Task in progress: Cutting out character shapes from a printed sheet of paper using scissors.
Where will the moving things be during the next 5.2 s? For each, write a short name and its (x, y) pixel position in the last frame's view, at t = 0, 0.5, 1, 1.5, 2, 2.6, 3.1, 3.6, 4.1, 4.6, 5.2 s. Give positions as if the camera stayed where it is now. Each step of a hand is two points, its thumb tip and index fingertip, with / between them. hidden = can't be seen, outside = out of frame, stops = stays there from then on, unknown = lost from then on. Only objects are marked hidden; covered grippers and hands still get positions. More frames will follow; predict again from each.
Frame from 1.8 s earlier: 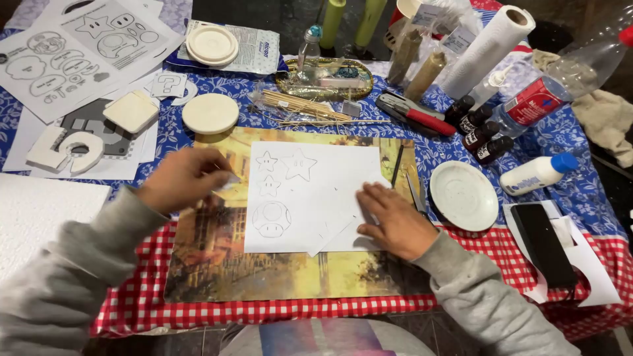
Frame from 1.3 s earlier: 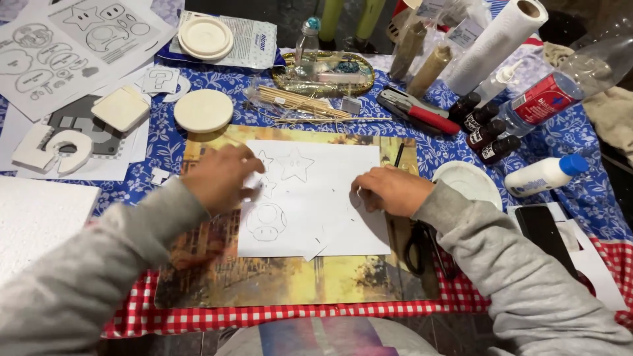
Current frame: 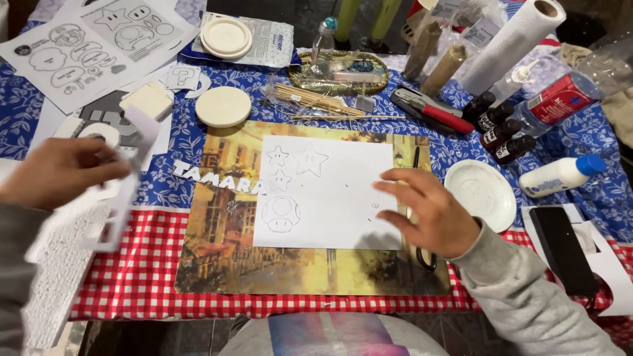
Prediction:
white sheet with star and mushroom drawings: (326, 192) (327, 191) (336, 180) (357, 174) (278, 107) (251, 116) (256, 122) (217, 118) (243, 137) (257, 143) (255, 145)
black-handled scissors: (425, 255) (425, 255) (425, 255) (425, 255) (425, 255) (464, 214) (465, 233) (470, 241) (440, 244) (447, 236) (445, 235)
white paper scrap strip: (127, 178) (121, 196) (114, 222) stops
left hand: (125, 171)/(123, 169) (167, 176)/(157, 151) (300, 193)/(295, 151) (264, 168)/(272, 159) (267, 191)/(270, 177) (280, 220)/(276, 207) (283, 225)/(277, 211) (275, 215)/(272, 205) (297, 235)/(297, 225) (311, 239)/(305, 226) (310, 241)/(302, 227)
right hand: (379, 220)/(376, 186) (374, 171)/(390, 141) (389, 137)/(391, 126) (425, 145)/(439, 111) (438, 255)/(457, 229) (418, 252)/(444, 234) (440, 272)/(454, 258) (411, 289)/(403, 266) (387, 293)/(369, 269) (378, 273)/(370, 262) (386, 281)/(382, 293)

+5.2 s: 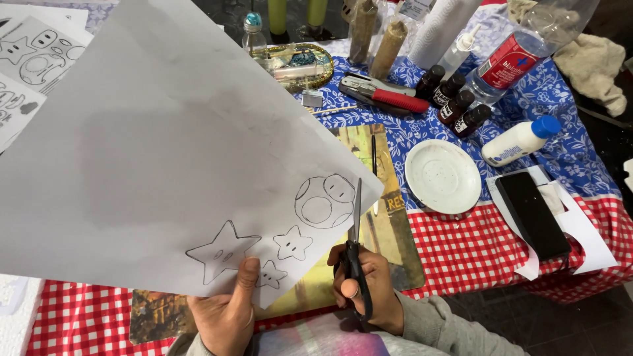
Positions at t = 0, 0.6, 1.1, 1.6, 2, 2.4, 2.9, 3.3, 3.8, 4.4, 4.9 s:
white sheet with star and mushroom drawings: (178, 163) (171, 162) (165, 161) (168, 160) (185, 168) (213, 178) (208, 173) (196, 168) (194, 165) (190, 150) (186, 147)
black-handled scissors: (354, 252) (353, 251) (348, 253) (351, 255) (358, 257) (364, 260) (365, 254) (362, 255) (364, 258) (359, 266) (355, 268)
left hand: (252, 259)/(243, 244) (246, 259)/(234, 243) (237, 259)/(223, 242) (243, 259)/(229, 245) (257, 264)/(247, 246) (283, 267)/(271, 249) (277, 263)/(261, 242) (265, 264)/(257, 245) (258, 268)/(250, 256) (229, 266)/(229, 257) (219, 262)/(216, 246)
right hand: (340, 286)/(344, 295) (348, 288)/(337, 275) (348, 292)/(335, 271) (349, 292)/(336, 278) (354, 297)/(333, 277) (357, 284)/(330, 267) (358, 283)/(342, 272) (356, 284)/(339, 268) (348, 287)/(343, 272) (360, 298)/(346, 281) (362, 300)/(349, 286)

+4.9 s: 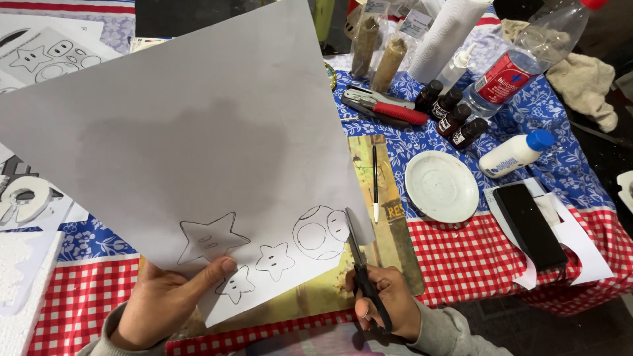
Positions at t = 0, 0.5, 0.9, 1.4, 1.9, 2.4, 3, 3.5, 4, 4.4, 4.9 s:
white sheet with star and mushroom drawings: (198, 153) (205, 151) (223, 147) (245, 145) (266, 142) (283, 140) (276, 139) (277, 139) (286, 146) (286, 147) (306, 146)
left hand: (226, 265)/(223, 250) (217, 257)/(211, 239) (208, 241)/(210, 236) (200, 234)/(213, 218) (202, 216)/(216, 189) (210, 209)/(226, 185) (215, 222)/(233, 190) (218, 224)/(235, 197) (216, 224)/(235, 198) (216, 221)/(230, 197) (218, 216)/(230, 197)
right hand: (364, 305)/(352, 292) (360, 308)/(352, 295) (366, 310)/(357, 296) (364, 316)/(364, 299) (366, 317)/(367, 299) (371, 322)/(368, 303) (368, 315)/(357, 307) (365, 312)/(358, 301) (369, 315)/(358, 306) (365, 315)/(362, 307) (369, 310)/(365, 304)

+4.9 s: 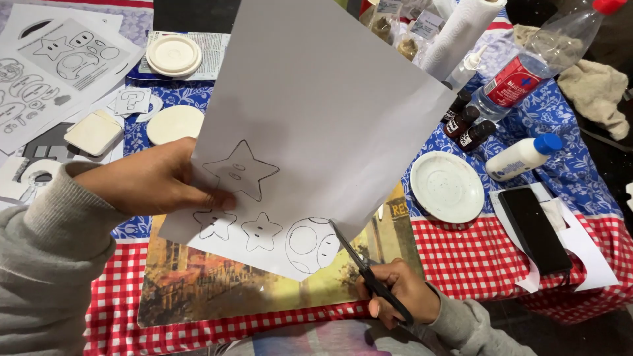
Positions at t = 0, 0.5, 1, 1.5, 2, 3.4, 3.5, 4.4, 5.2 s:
white sheet with star and mushroom drawings: (316, 143) (326, 149) (338, 149) (347, 163) (352, 163) (323, 195) (319, 202) (325, 203) (331, 212)
black-handled scissors: (366, 273) (369, 274) (367, 268) (365, 267) (363, 262) (329, 263) (326, 268) (342, 283) (358, 293)
left hand: (229, 208)/(241, 191) (243, 199)/(253, 178) (251, 186)/(261, 173) (259, 180)/(260, 156) (269, 180)/(275, 163) (276, 220)/(277, 213) (271, 210)/(275, 205) (285, 236)/(290, 211) (283, 230)/(288, 205)
right hand: (373, 307)/(369, 302) (379, 309)/(374, 300) (383, 305)/(377, 297) (375, 308)/(375, 293) (374, 299)/(376, 289) (326, 290)/(329, 297) (324, 293)/(329, 300) (353, 318)/(343, 318) (384, 325)/(357, 328)

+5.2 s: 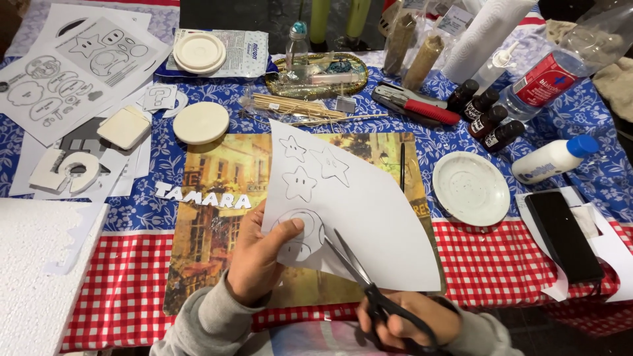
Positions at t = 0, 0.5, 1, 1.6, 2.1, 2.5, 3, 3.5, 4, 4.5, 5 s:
white sheet with star and mushroom drawings: (346, 208) (335, 204) (334, 195) (349, 190) (353, 194) (360, 198) (360, 203) (363, 207) (367, 212) (368, 222) (362, 209)
black-handled scissors: (371, 290) (388, 280) (363, 282) (360, 282) (364, 279) (365, 276) (371, 275) (374, 270) (378, 264) (384, 260) (383, 241)
left hand: (298, 224)/(303, 199) (299, 222)/(310, 199) (299, 227)/(310, 204) (304, 232)/(313, 209) (307, 233)/(319, 211) (312, 236)/(325, 210) (316, 237)/(329, 214) (317, 239)/(331, 213) (317, 239)/(332, 215) (320, 240)/(339, 219) (326, 222)/(327, 194)
right hand: (397, 323)/(369, 325) (423, 302)/(397, 329) (380, 311)/(362, 318) (370, 318)/(361, 312) (374, 317)/(368, 311) (377, 316)/(374, 309) (375, 313)/(377, 303) (380, 312)/(381, 297) (393, 308)/(391, 291) (396, 291)/(394, 282) (387, 289)/(389, 269)

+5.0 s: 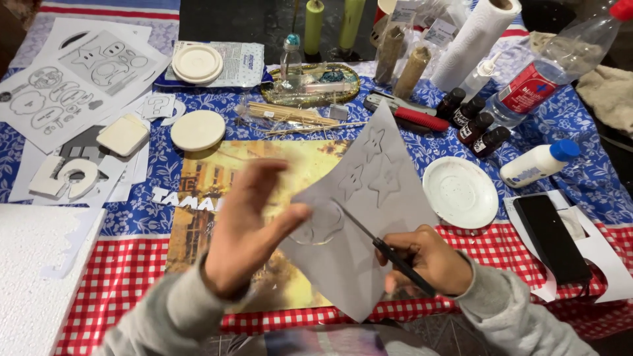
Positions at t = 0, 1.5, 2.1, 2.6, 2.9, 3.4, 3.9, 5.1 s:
white sheet with star and mushroom drawings: (358, 213) (358, 205) (356, 208) (356, 212) (357, 213) (350, 217) (345, 219) (334, 228)
black-handled scissors: (379, 244) (357, 261) (367, 256) (372, 254) (376, 254) (380, 254) (383, 254) (388, 254)
left hand: (321, 225)/(323, 197) (313, 216)/(308, 217) (317, 218)/(314, 213) (318, 218)/(314, 218) (320, 222)/(316, 221) (320, 227)/(311, 232) (320, 232)/(315, 236) (320, 244)/(313, 248)
right hand: (383, 291)/(385, 272) (365, 300)/(352, 284) (375, 296)/(365, 282) (379, 297)/(372, 280) (383, 295)/(376, 279) (389, 298)/(385, 278) (391, 302)/(387, 273) (398, 299)/(397, 276)

